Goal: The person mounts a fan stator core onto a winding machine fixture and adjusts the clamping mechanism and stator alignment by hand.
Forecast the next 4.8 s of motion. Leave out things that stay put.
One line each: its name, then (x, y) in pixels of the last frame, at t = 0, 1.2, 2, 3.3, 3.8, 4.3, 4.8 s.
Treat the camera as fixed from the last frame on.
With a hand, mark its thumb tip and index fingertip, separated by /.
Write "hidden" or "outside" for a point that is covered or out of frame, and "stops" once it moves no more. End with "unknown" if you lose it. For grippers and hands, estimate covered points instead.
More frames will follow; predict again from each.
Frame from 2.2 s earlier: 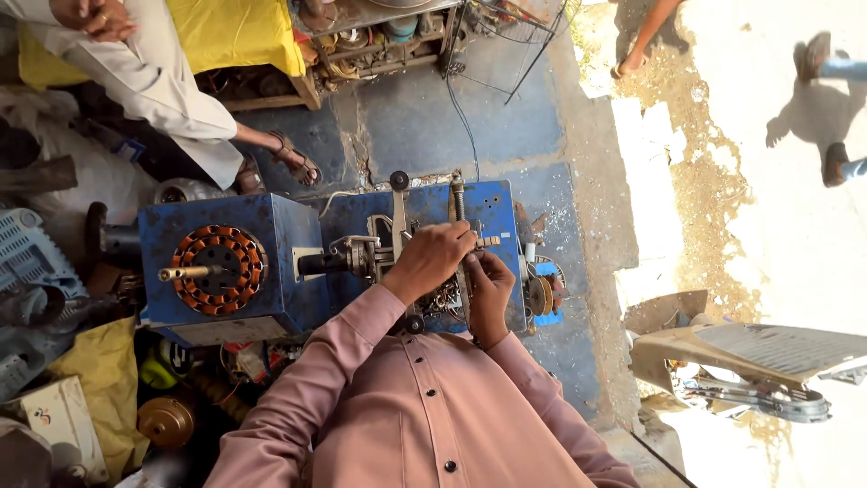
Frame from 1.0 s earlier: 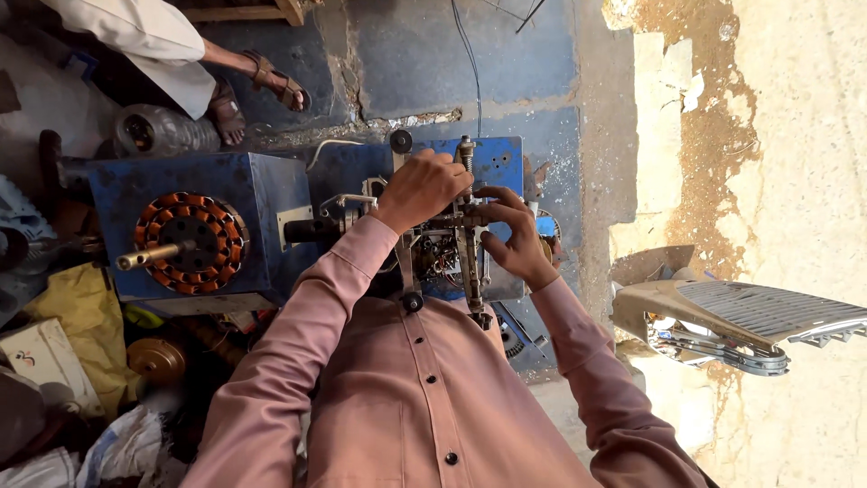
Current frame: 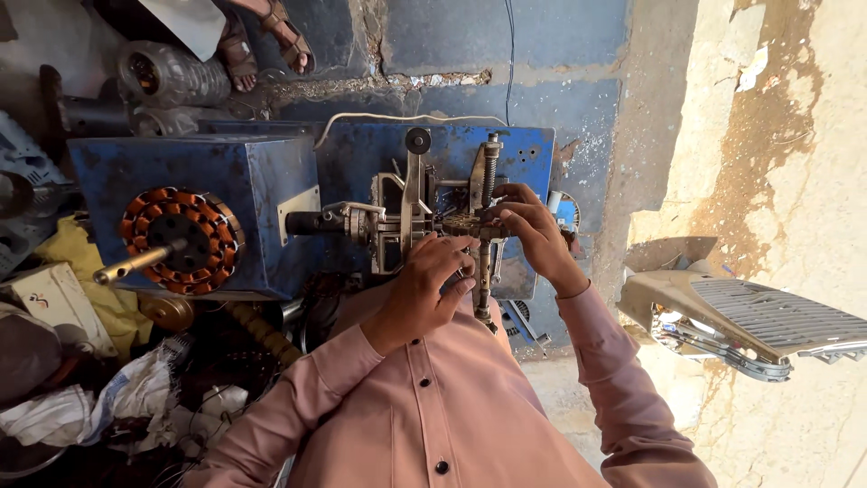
fan stator core with partial winding: (480, 228) (499, 241) (504, 241) (518, 186) (496, 187) (467, 223) (470, 220)
spring-loaded clamp fixture: (485, 244) (485, 244) (485, 244) (512, 204) (488, 207) (469, 244) (470, 243)
left hand: (470, 282)/(467, 272) (441, 244)/(445, 241) (471, 226)/(458, 224) (467, 143)/(474, 152) (473, 141)/(476, 141) (479, 142)/(476, 138) (491, 155)/(483, 151)
right hand: (506, 210)/(485, 215) (480, 270)/(482, 262) (475, 269)/(485, 252) (530, 195)/(530, 181) (507, 179)/(526, 177) (486, 223)/(470, 210) (479, 218)/(473, 192)

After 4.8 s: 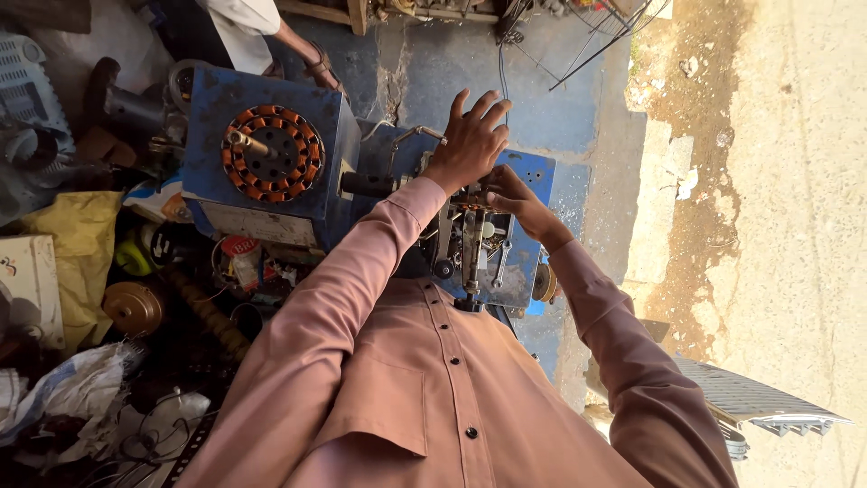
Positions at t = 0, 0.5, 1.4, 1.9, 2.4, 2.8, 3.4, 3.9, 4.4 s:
left hand: (504, 141)/(497, 139) outside (113, 202)/(102, 196) (323, 263)/(333, 268) (334, 263)/(343, 266) (332, 264)/(339, 269) (152, 234)/(163, 209) (149, 165)/(165, 154) (150, 162)/(166, 153)
right hand: (487, 195)/(480, 181) (516, 145)/(497, 156) (476, 169)/(482, 160) (472, 169)/(483, 160) (466, 166)/(480, 157) (467, 169)/(480, 161) (473, 175)/(482, 154) stops

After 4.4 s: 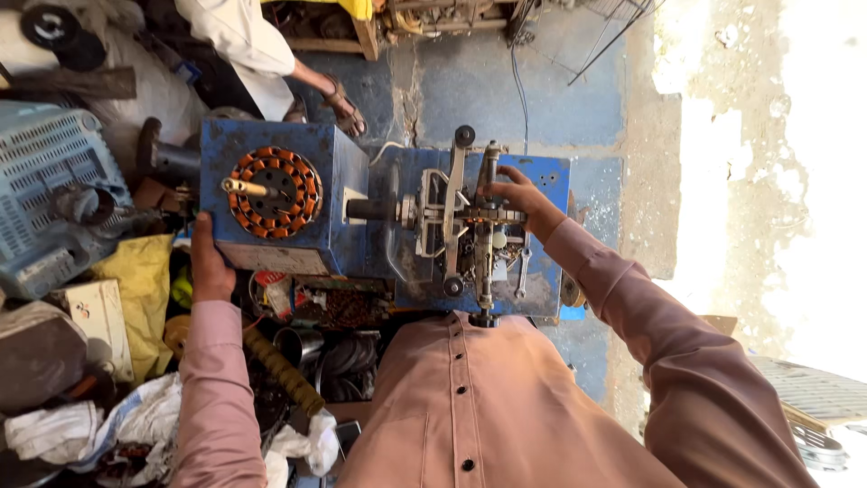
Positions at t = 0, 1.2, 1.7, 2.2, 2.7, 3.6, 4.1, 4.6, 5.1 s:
fan stator core with partial winding: (492, 214) (491, 219) (491, 217) (493, 217) (496, 214) (505, 215) (508, 212) (514, 207) (511, 205)
spring-loaded clamp fixture: (485, 232) (486, 230) (486, 232) (486, 233) (488, 231) (494, 230) (490, 223) (514, 209) (514, 209)
left hand: (200, 217)/(214, 207) (192, 256)/(205, 246) (202, 262)/(213, 252) (377, 275)/(388, 270) (385, 292)/(381, 293) (445, 268)/(438, 274) (546, 189)/(539, 185) (501, 178)/(505, 172) (506, 193)/(512, 184)
right hand: (483, 192)/(490, 169) (483, 191)/(487, 168) (483, 192)/(489, 166) (483, 191)/(493, 169) (502, 188)/(509, 176) (512, 221)/(522, 197) (497, 200)/(508, 187) (527, 206)/(530, 197) (501, 222)/(509, 218)

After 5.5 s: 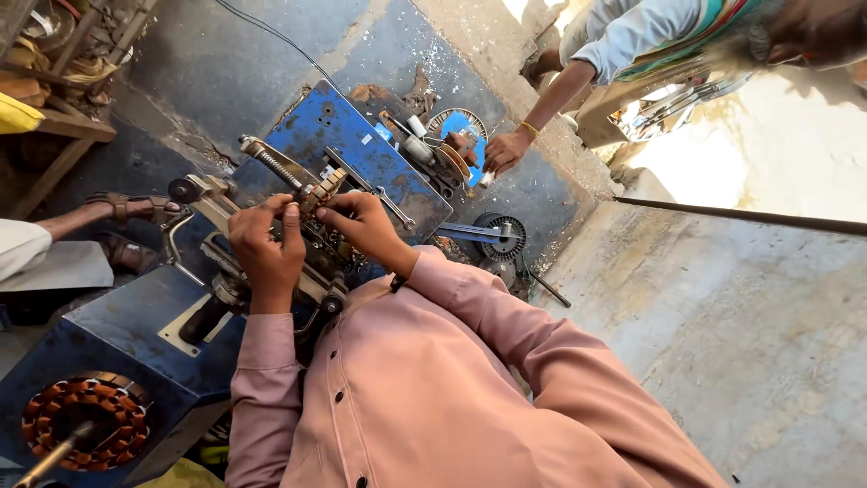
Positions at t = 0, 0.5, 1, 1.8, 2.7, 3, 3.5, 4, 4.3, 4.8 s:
fan stator core with partial winding: (320, 194) (324, 175) (340, 176) (341, 179) (341, 181) (322, 177) (331, 175) (325, 183) (336, 184) (333, 189)
left hand: (293, 204)/(290, 199) (295, 180)/(291, 185) (314, 183)/(306, 189) (313, 190)/(311, 189) (311, 193)/(303, 183) (283, 190)/(260, 157) (300, 197)/(280, 157) (303, 203)/(296, 174) (303, 206)/(299, 177) (304, 206)/(301, 180)
right hand: (320, 213)/(319, 214) (476, 192)/(484, 198) (473, 185)/(484, 188) (446, 184)/(443, 176) (360, 195)/(364, 209) (347, 204)/(352, 191) (355, 200)/(358, 199) (339, 211)/(346, 207) (360, 202)/(361, 206) (344, 208)/(347, 205)

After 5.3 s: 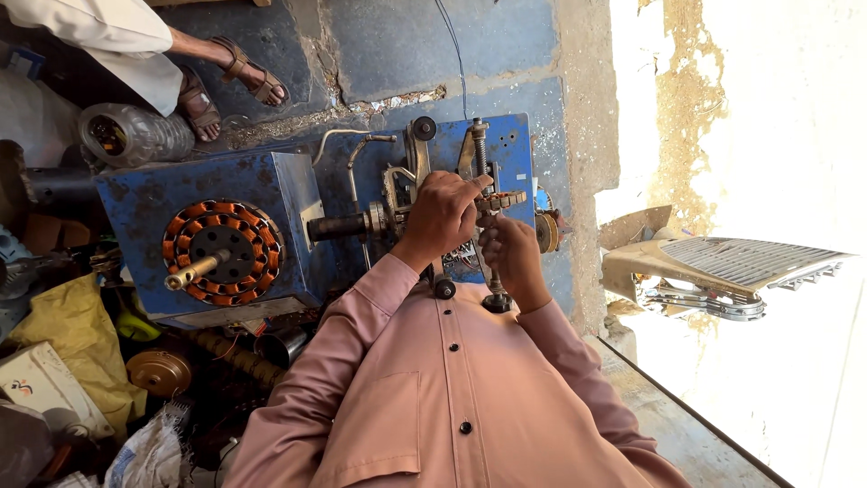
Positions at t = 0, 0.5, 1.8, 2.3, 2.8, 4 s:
left hand: (467, 200)/(488, 178) (467, 202)/(488, 179) (467, 202)/(488, 180) (479, 217)/(494, 175) (485, 217)/(496, 177) (488, 218)/(500, 180)
right hand: (492, 223)/(487, 231) (497, 217)/(487, 226) (486, 219)/(485, 228) (493, 227)/(501, 218) stops

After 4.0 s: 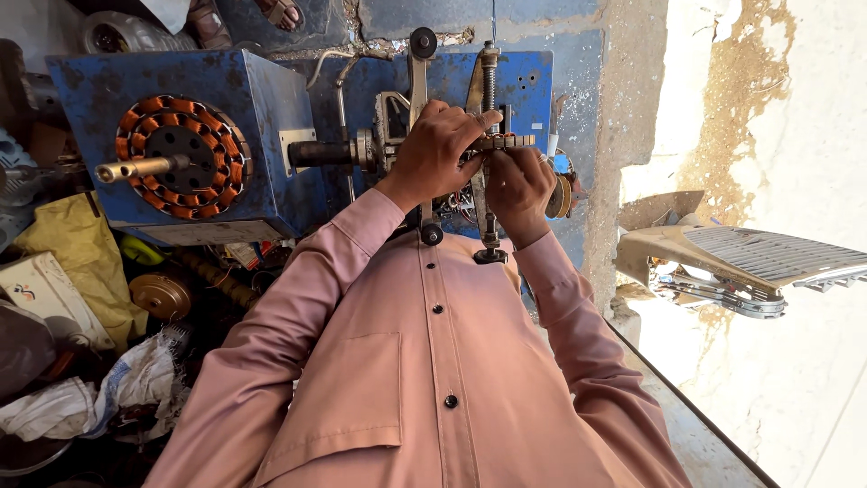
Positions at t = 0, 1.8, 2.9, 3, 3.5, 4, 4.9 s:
fan stator core with partial winding: (501, 142) hidden (502, 127) (495, 124) (492, 109) (499, 126) (509, 141)
blue-handled screwdriver: hidden hidden (556, 92) (549, 83) (510, 58) (565, 200) (538, 212)
right hand: (495, 158)/(495, 157) (435, 244)/(436, 238) (551, 90)/(554, 83) (542, 84)/(543, 80) (506, 71)/(501, 52) (550, 186)/(571, 190) (525, 185)/(534, 196)

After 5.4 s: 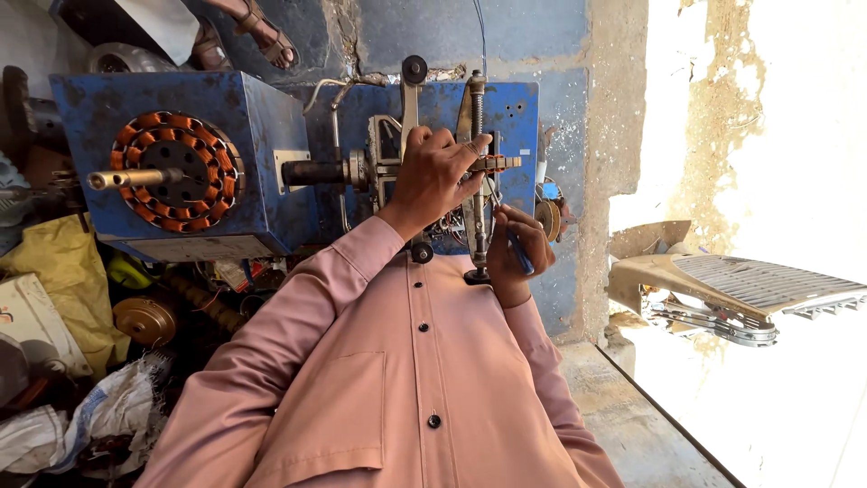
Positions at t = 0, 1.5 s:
right hand: (501, 209)/(510, 222) (493, 212)/(492, 216)

